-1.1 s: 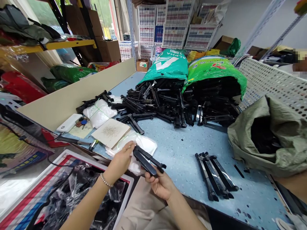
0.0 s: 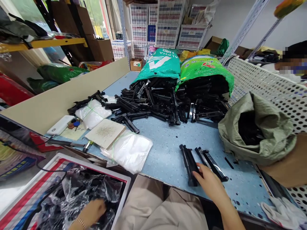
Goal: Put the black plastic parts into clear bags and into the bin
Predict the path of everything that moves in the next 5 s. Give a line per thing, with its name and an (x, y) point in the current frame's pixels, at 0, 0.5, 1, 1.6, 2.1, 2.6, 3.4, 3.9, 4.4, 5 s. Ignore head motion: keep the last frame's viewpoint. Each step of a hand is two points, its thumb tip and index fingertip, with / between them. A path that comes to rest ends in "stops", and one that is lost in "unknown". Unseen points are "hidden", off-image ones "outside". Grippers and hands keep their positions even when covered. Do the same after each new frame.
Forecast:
black plastic parts bunch: (189, 165) (160, 158) (144, 148) (142, 157) (112, 183) hidden hidden hidden hidden hidden
black plastic parts bunch: (212, 164) (212, 164) (212, 164) (212, 164) (212, 164) (206, 164) (143, 148) (145, 142) (159, 142) (171, 162)
clear plastic bag: hidden (136, 152) (132, 159) (130, 157) (110, 177) hidden hidden hidden hidden hidden
clear plastic bag: hidden hidden hidden hidden hidden (133, 152) (133, 159) (135, 160) (140, 152) (151, 136)
left hand: (121, 188)/(116, 198) (138, 151)/(133, 155) (135, 150)/(127, 152) (126, 157)/(136, 141) (106, 219)/(117, 204) (105, 196)/(99, 193) (139, 153)/(136, 156) (138, 149)/(132, 152) (133, 148)/(139, 149) (150, 159)/(161, 141)
right hand: (194, 173)/(193, 165) (163, 165)/(161, 160) (145, 153)/(143, 151) (146, 162)/(140, 165) (162, 169)/(158, 161) (208, 171)/(207, 169) (143, 155)/(142, 156) (147, 149)/(146, 150) (158, 147)/(157, 147) (171, 167)/(166, 166)

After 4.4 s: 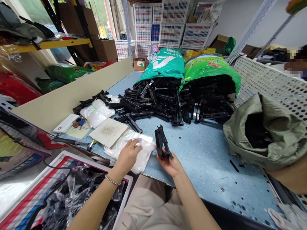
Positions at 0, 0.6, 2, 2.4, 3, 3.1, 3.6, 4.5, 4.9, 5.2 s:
black plastic parts bunch: (162, 143) (174, 164) hidden hidden hidden hidden hidden hidden hidden hidden
black plastic parts bunch: hidden hidden (175, 121) (183, 127) (194, 167) (191, 160) (181, 160) (191, 143) stops
black plastic parts bunch: hidden hidden hidden (173, 123) (173, 123) (173, 123) (173, 123) (177, 141) (171, 137) (176, 158)
clear plastic bag: (143, 152) (154, 136) hidden hidden hidden hidden hidden hidden hidden hidden
left hand: (136, 148)/(142, 149) (153, 160)/(165, 142) (122, 217)/(121, 214) (168, 187)/(172, 178) (193, 158)/(189, 150) (190, 155)/(186, 148) (177, 155)/(176, 154) (181, 138)/(180, 143) (171, 136)/(169, 136) (172, 153)/(170, 151)
right hand: (161, 148)/(160, 147) (175, 168)/(169, 167) (177, 125)/(181, 119) (189, 129)/(190, 126) (195, 154)/(192, 152) (192, 149)/(188, 153) (175, 135)/(172, 134) (187, 136)/(182, 142) (179, 142)/(177, 147) (193, 113)/(196, 114)

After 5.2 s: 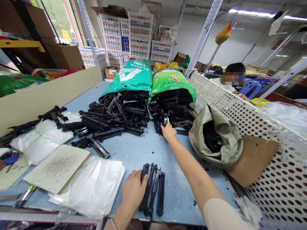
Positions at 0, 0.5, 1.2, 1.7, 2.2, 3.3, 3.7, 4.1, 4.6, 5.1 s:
black plastic parts bunch: (146, 187) (171, 182) stops
black plastic parts bunch: (166, 121) (152, 162) (143, 170) (147, 187) hidden (156, 187) stops
black plastic parts bunch: (181, 132) (181, 132) (181, 132) (171, 139) (155, 177) (140, 181) stops
black plastic parts bunch: hidden (157, 127) (157, 127) (157, 127) (157, 127) (157, 137) (149, 168) (138, 175) (127, 190) (126, 209)
left hand: (144, 176)/(143, 172) (149, 154)/(156, 149) (142, 156)/(143, 152) (147, 174)/(144, 163) (154, 166)/(151, 152) (143, 158)/(142, 153) (155, 160)/(154, 161) (144, 158)/(146, 164) (135, 173)/(134, 178) (124, 188)/(130, 203)
right hand: (162, 125)/(165, 125) (162, 160)/(158, 174) (146, 192)/(149, 189) (176, 140)/(173, 138) (161, 153)/(160, 157) (158, 143)/(157, 148) (162, 158)/(159, 156) (146, 188)/(146, 179) (146, 184)/(148, 171) (146, 204)/(139, 190)

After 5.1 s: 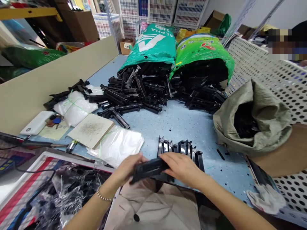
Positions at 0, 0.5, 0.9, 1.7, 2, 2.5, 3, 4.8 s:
black plastic parts bunch: (164, 148) (164, 148) (164, 148) (164, 148) (164, 148) (164, 148) (164, 148) (157, 158)
black plastic parts bunch: (149, 169) (148, 145) (146, 142) (143, 136) (143, 137) (142, 137) (134, 138) hidden
clear plastic bag: hidden (127, 144) (126, 147) (125, 149) (127, 149) (124, 150) (123, 157) (96, 189)
left hand: (145, 154)/(149, 166) (130, 150)/(130, 150) (127, 149)/(123, 151) (124, 149)/(125, 152) (127, 151)/(127, 153) (126, 151)/(119, 154) (120, 150)/(117, 152) (102, 194)/(99, 201)
right hand: (164, 169)/(158, 158) (147, 159)/(146, 154) (146, 153)/(142, 151) (142, 144)/(139, 145) (145, 146)/(141, 147) (143, 146)/(138, 148) (136, 145)/(132, 148) (162, 164)/(162, 153)

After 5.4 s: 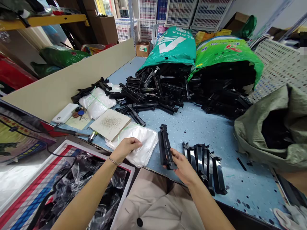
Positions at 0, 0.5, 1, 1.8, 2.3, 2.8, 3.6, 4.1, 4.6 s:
black plastic parts bunch: (203, 163) (203, 163) (203, 163) (203, 163) (203, 163) (203, 163) (203, 163) (203, 163) (192, 167)
black plastic parts bunch: (190, 155) (190, 155) (190, 155) (190, 162) (179, 158) (152, 143) (146, 157) (114, 186) hidden
black plastic parts bunch: (166, 148) (150, 139) (148, 153) hidden hidden hidden hidden hidden hidden
clear plastic bag: (142, 146) (139, 153) (135, 150) hidden hidden hidden hidden hidden hidden
clear plastic bag: hidden hidden hidden hidden (144, 146) (140, 155) (133, 149) (112, 169) hidden
left hand: (143, 145)/(138, 148) (138, 145)/(136, 147) (131, 151)/(140, 137) unknown
right hand: (167, 156)/(164, 152) (150, 146)/(147, 145) (151, 159)/(146, 162) (191, 166)/(192, 158) (180, 161)/(177, 153) (152, 146)/(147, 146) (150, 159)/(143, 164) (155, 174)/(148, 163) (198, 153)/(187, 150)

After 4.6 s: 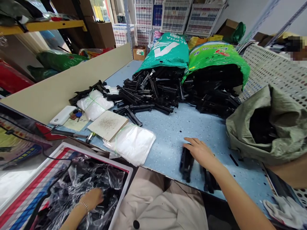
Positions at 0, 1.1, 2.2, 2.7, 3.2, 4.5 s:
black plastic parts bunch: (210, 180) (210, 180) (210, 180) (210, 180) (204, 166) (148, 139)
black plastic parts bunch: (187, 162) (147, 130) (144, 150) (104, 178) hidden hidden
clear plastic bag: hidden (134, 144) (134, 146) (100, 173) hidden hidden
left hand: (116, 186)/(112, 191) (133, 142)/(126, 142) (130, 148)/(136, 134) (109, 205)/(115, 192) (110, 185)/(108, 189) (123, 144)/(129, 148)
right hand: (193, 150)/(182, 147) (149, 145)/(149, 145) (153, 161)/(149, 166) (170, 167)/(164, 158) (207, 173)/(206, 171) (151, 146)/(147, 145)

